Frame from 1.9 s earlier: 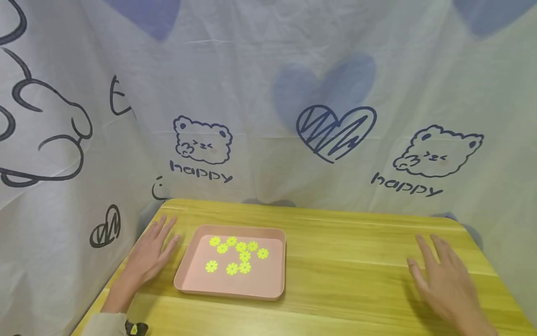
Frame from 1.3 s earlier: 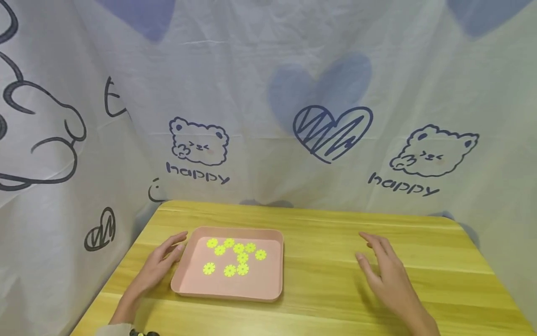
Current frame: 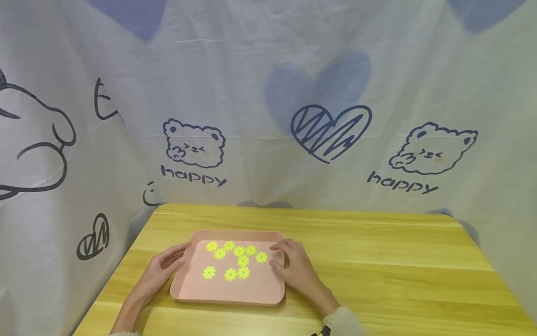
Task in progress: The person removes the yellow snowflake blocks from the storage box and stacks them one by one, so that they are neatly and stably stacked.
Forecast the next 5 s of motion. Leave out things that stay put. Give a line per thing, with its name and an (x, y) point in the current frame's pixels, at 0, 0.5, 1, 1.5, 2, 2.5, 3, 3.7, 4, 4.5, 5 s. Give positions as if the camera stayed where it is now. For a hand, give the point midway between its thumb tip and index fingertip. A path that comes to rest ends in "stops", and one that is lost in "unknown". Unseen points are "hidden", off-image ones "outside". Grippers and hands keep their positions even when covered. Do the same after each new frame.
yellow snowflake block: (261, 258) (261, 258) (261, 258) (261, 254) (274, 246) (295, 247) (303, 252) (305, 258) stops
right hand: (270, 251) (263, 250) (259, 252) (261, 247) (272, 239) (292, 241) (299, 247) (301, 255) stops

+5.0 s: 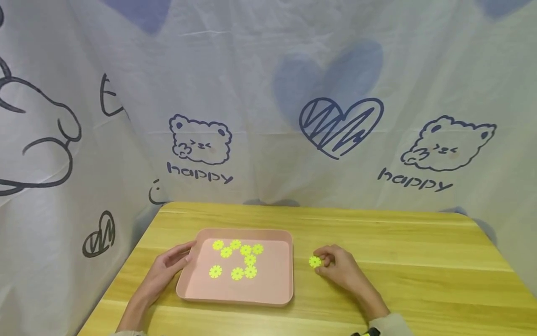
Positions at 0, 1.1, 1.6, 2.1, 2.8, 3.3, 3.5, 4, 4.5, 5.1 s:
yellow snowflake block: (250, 273) (250, 273) (250, 273) (250, 273) (250, 273) (252, 263) (258, 255) (270, 254) (279, 255) (299, 258)
right hand: (310, 258) (281, 247) (259, 253) (251, 267) (250, 270) (252, 255) (256, 251) (267, 247) (278, 248) (296, 251)

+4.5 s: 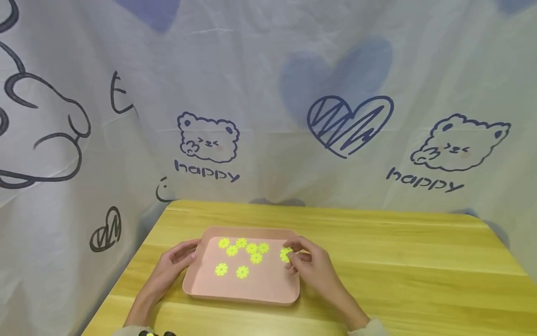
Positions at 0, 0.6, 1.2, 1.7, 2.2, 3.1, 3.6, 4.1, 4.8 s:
yellow snowflake block: (286, 254) (306, 257) (322, 252) (326, 256) (323, 260) stops
right hand: (284, 247) (303, 250) (317, 249) (320, 252) (318, 256) stops

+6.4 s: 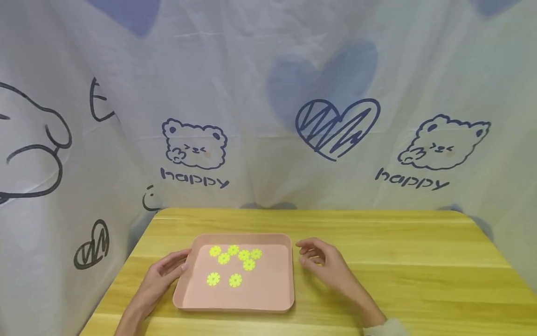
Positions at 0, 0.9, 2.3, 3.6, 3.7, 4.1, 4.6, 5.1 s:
yellow snowflake block: (249, 265) (249, 265) (253, 266) (280, 261) (283, 261) (294, 258) (302, 253) (309, 248)
right hand: (295, 247) (252, 257) (254, 258) (278, 253) (281, 252) (292, 251) (299, 245) (305, 244)

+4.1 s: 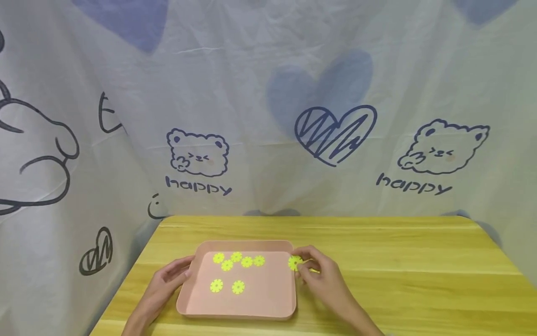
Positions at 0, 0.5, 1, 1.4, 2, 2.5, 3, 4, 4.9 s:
yellow snowflake block: (295, 263) (304, 258) (310, 253) (315, 250) (321, 250) (321, 256) (321, 263) (319, 270) (318, 270)
right hand: (293, 256) (301, 250) (307, 248) (311, 248) (315, 247) (317, 253) (316, 258) (314, 265) (313, 266)

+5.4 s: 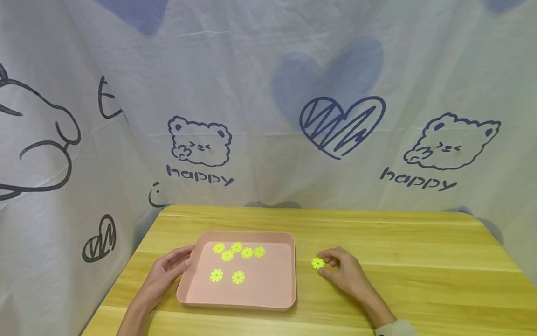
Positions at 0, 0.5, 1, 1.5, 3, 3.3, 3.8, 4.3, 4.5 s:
right hand: (313, 259) (313, 259) (313, 259) (313, 259) (269, 244) (264, 243) (260, 243) (259, 248) (259, 249)

